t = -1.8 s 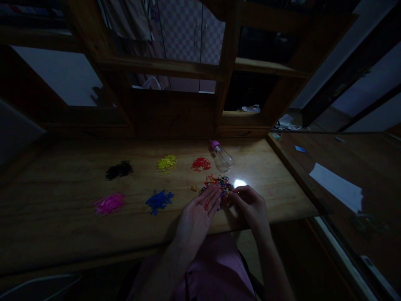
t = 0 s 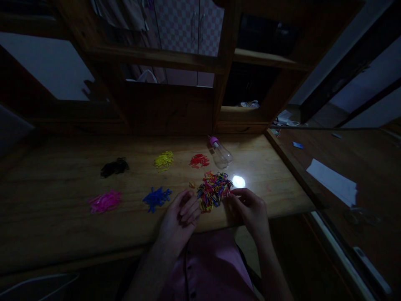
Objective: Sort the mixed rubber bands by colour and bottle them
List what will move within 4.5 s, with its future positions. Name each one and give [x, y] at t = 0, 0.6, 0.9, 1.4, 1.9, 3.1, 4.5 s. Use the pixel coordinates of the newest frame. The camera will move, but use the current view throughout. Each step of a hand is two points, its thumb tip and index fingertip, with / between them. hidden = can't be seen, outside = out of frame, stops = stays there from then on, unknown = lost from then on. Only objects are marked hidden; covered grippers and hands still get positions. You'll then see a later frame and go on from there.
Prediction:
left hand: [190, 193]/[189, 198] [193, 194]/[191, 198] [193, 194]/[190, 198] [192, 194]/[190, 198] [189, 195]/[197, 185] [177, 200]/[187, 185] [186, 139]/[199, 138]
right hand: [232, 194]/[231, 195] [233, 193]/[232, 193] [237, 192]/[233, 188] [233, 193]/[229, 191] [231, 193]/[226, 190] [232, 193]/[228, 190] [228, 181]/[225, 180]

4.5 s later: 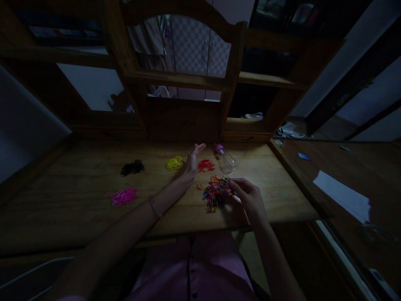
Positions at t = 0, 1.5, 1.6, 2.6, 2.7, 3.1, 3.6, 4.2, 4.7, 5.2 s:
small bunch of yellow rubber bands: hidden hidden hidden hidden hidden hidden hidden [200, 227] [196, 214] [200, 225]
left hand: [196, 145]/[207, 145] [213, 176]/[222, 174] [213, 179]/[222, 180] [205, 185]/[208, 182] [202, 184]/[205, 183] [208, 204]/[213, 208] [207, 205]/[215, 208] [195, 227]/[199, 226] [198, 215]/[200, 210] [199, 197]/[196, 208]
right hand: [232, 183]/[229, 183] [239, 186]/[234, 182] [242, 186]/[236, 182] [242, 185]/[236, 183] [242, 185]/[236, 183] [242, 186]/[236, 183] [242, 185]/[236, 183] [219, 211]/[214, 210] [223, 202]/[221, 200] [228, 192]/[227, 192]

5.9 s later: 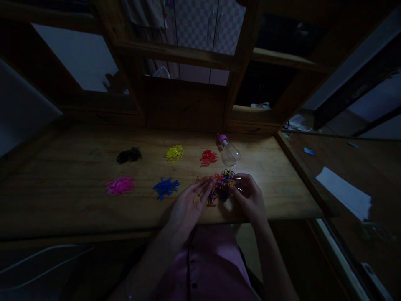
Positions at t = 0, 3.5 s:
left hand: [200, 187]/[206, 177] [192, 233]/[194, 236]
right hand: [231, 187]/[235, 179] [268, 187]/[263, 181]

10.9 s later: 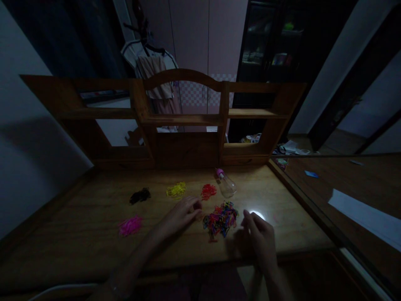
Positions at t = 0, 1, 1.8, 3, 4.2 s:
left hand: [202, 211]/[202, 212] [181, 223]/[183, 221] [217, 218]/[218, 216] [213, 215]/[212, 212] [214, 213]/[214, 211]
right hand: [245, 213]/[242, 226] [208, 192]/[204, 192] [255, 212]/[253, 209] [219, 212]/[217, 212] [219, 212]/[216, 209]

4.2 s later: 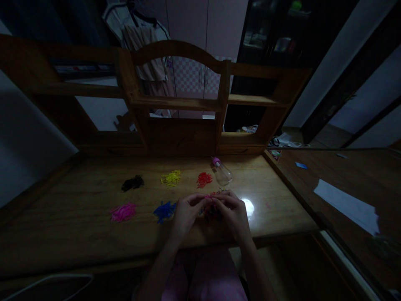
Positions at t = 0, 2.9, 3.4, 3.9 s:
left hand: [211, 199]/[210, 198] [111, 215]/[111, 208] [218, 192]/[221, 188] [221, 192]/[220, 191]
right hand: [216, 199]/[213, 196] [232, 201]/[228, 193] [237, 196]/[235, 197] [238, 195]/[236, 198]

